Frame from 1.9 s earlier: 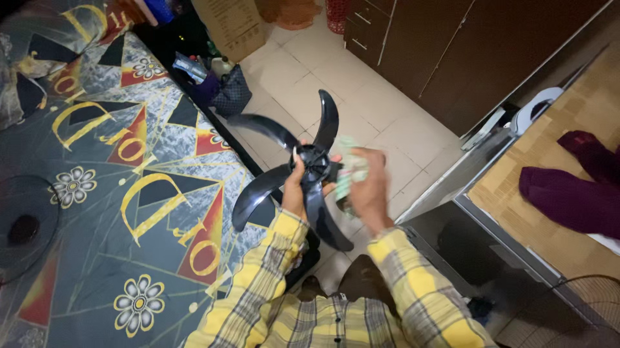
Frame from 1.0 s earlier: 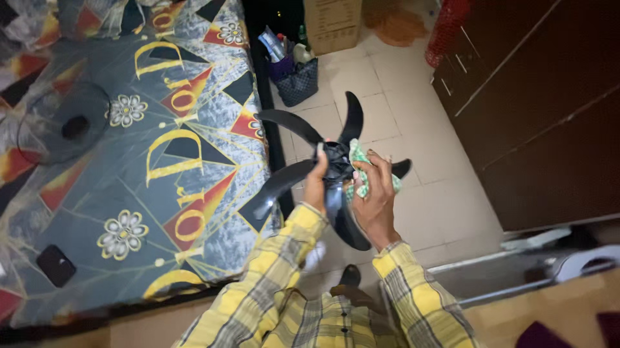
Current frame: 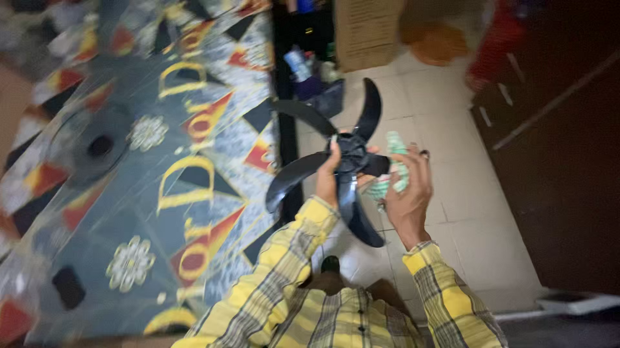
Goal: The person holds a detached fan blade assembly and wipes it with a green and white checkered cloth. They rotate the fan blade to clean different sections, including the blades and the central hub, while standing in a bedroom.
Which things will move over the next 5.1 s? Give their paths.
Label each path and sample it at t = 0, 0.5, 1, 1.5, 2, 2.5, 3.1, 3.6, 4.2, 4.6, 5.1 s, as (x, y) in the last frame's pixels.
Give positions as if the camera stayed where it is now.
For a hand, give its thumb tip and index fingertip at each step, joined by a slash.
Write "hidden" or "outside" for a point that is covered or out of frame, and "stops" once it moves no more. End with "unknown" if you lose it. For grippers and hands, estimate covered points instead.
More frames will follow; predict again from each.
black five-blade fan propeller: (348, 155) (395, 111) (412, 105) (383, 110) (358, 106) (330, 118) (355, 120) (371, 138) (395, 188) (421, 194) (446, 189)
green and white checkered cloth: (391, 171) (446, 128) (460, 105) (434, 99) (402, 83) (377, 97) (427, 104) (401, 81) (423, 152) (430, 138) (473, 152)
left hand: (332, 147)/(355, 138) (384, 101)/(396, 92) (399, 98)/(406, 88) (371, 104)/(377, 93) (345, 106)/(355, 95) (319, 117)/(319, 106) (363, 123)/(346, 118) (360, 142)/(355, 129) (385, 197)/(382, 177) (422, 204)/(395, 192) (461, 201)/(416, 188)
right hand: (396, 170)/(396, 156) (454, 128)/(452, 108) (466, 100)/(462, 85) (436, 99)/(428, 83) (405, 82)/(399, 64) (363, 88)/(361, 80) (409, 101)/(402, 96) (416, 96)/(394, 74) (434, 160)/(433, 156) (443, 145)/(424, 136) (478, 147)/(468, 161)

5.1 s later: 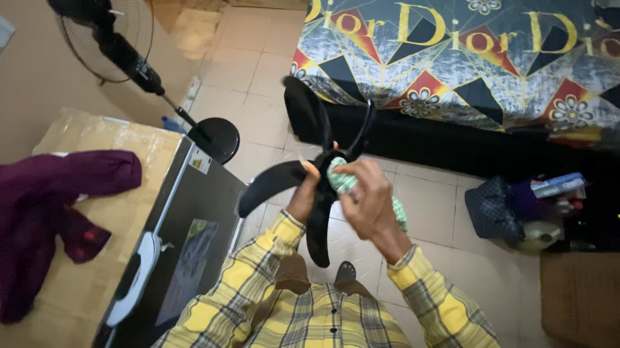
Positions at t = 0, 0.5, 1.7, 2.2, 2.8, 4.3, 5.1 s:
black five-blade fan propeller: (325, 172) (322, 169) (322, 125) (337, 129) (370, 178) (485, 234) (427, 177)
green and white checkered cloth: (345, 179) (342, 188) (341, 134) (362, 128) (395, 183) (553, 259) (487, 201)
left hand: (308, 167)/(337, 152) (320, 175)/(335, 167) (320, 114)/(330, 111) (326, 121)/(333, 115) (369, 176)/(365, 158) (482, 237)/(475, 218) (427, 179)/(423, 159)
right hand: (349, 190)/(338, 168) (337, 185)/(334, 161) (342, 136)/(333, 117) (371, 137)/(355, 125) (402, 187)/(383, 176) (565, 274)/(542, 258) (490, 199)/(468, 189)

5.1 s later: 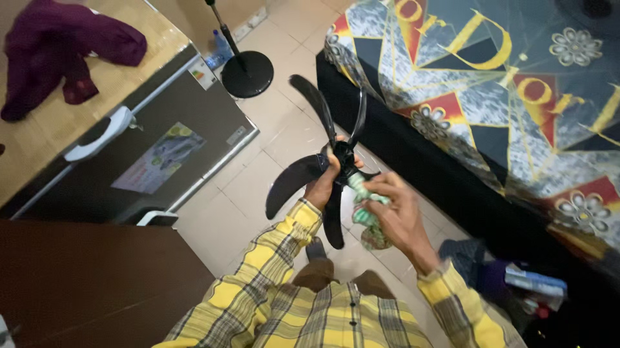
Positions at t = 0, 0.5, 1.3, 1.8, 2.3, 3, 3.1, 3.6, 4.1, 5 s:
black five-blade fan propeller: (338, 159) (363, 128) (408, 158) (406, 143) (385, 172) (464, 172) (446, 175) (426, 160) (354, 83) (327, 30)
green and white checkered cloth: (367, 205) (400, 137) (387, 178) (403, 204) (360, 237) (385, 178) (412, 171) (370, 165) (275, 88) (289, 44)
left hand: (330, 158)/(350, 144) (347, 127)/(364, 117) (382, 158)/(372, 172) (402, 222)/(397, 203) (375, 243)/(356, 209) (392, 194)/(369, 169) (420, 204)/(398, 164) (374, 188)/(359, 170) (274, 101)/(265, 85) (295, 62)/(288, 35)
right hand: (368, 204)/(360, 186) (412, 120)/(413, 106) (419, 150)/(406, 159) (426, 149)/(397, 154) (396, 200)/(363, 190) (470, 173)/(437, 165) (451, 182)/(429, 169) (449, 151)/(416, 152) (366, 72)/(333, 79) (340, 16)/(312, 26)

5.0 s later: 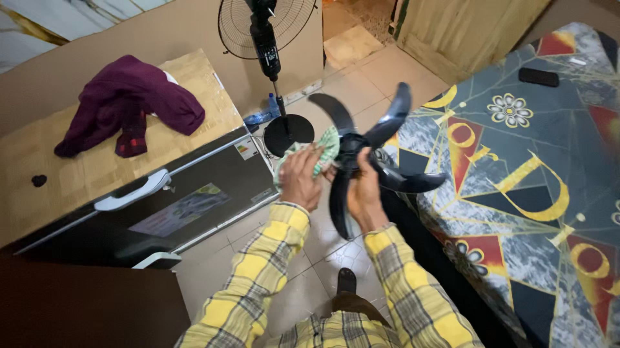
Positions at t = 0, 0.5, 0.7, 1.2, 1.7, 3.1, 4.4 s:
black five-blade fan propeller: (355, 154) (345, 124) (357, 119) (339, 86) (359, 52) (435, 48) outside
green and white checkered cloth: (318, 155) (306, 105) (260, 68) (302, 92) (322, 52) outside outside
left hand: (319, 171)/(319, 147) (305, 116)/(311, 97) (258, 68)/(256, 57) (289, 116)/(308, 97) (315, 62)/(322, 49) outside outside
right hand: (369, 147)/(342, 147) (359, 121)/(333, 114) (369, 120)/(346, 108) (354, 94)/(341, 73) (375, 57)/(364, 47) (436, 47)/(436, 44) outside

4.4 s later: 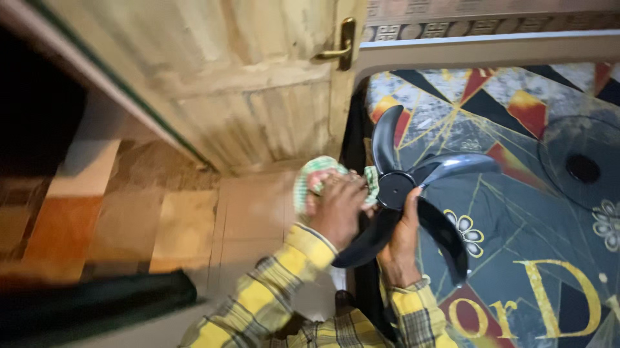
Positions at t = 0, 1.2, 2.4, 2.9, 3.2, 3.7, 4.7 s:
black five-blade fan propeller: (396, 190) (395, 166) (332, 281) (351, 347) outside outside outside
green and white checkered cloth: (327, 184) (342, 103) (334, 214) (338, 254) (355, 307) outside outside
left hand: (354, 208)/(365, 189) (335, 124)/(356, 119) (285, 224)/(303, 239) (288, 253)/(302, 275) (304, 291)/(322, 322) outside outside
right hand: (423, 189)/(388, 180) (410, 181)/(392, 154) (305, 309)/(343, 285) outside/(364, 344) outside outside outside

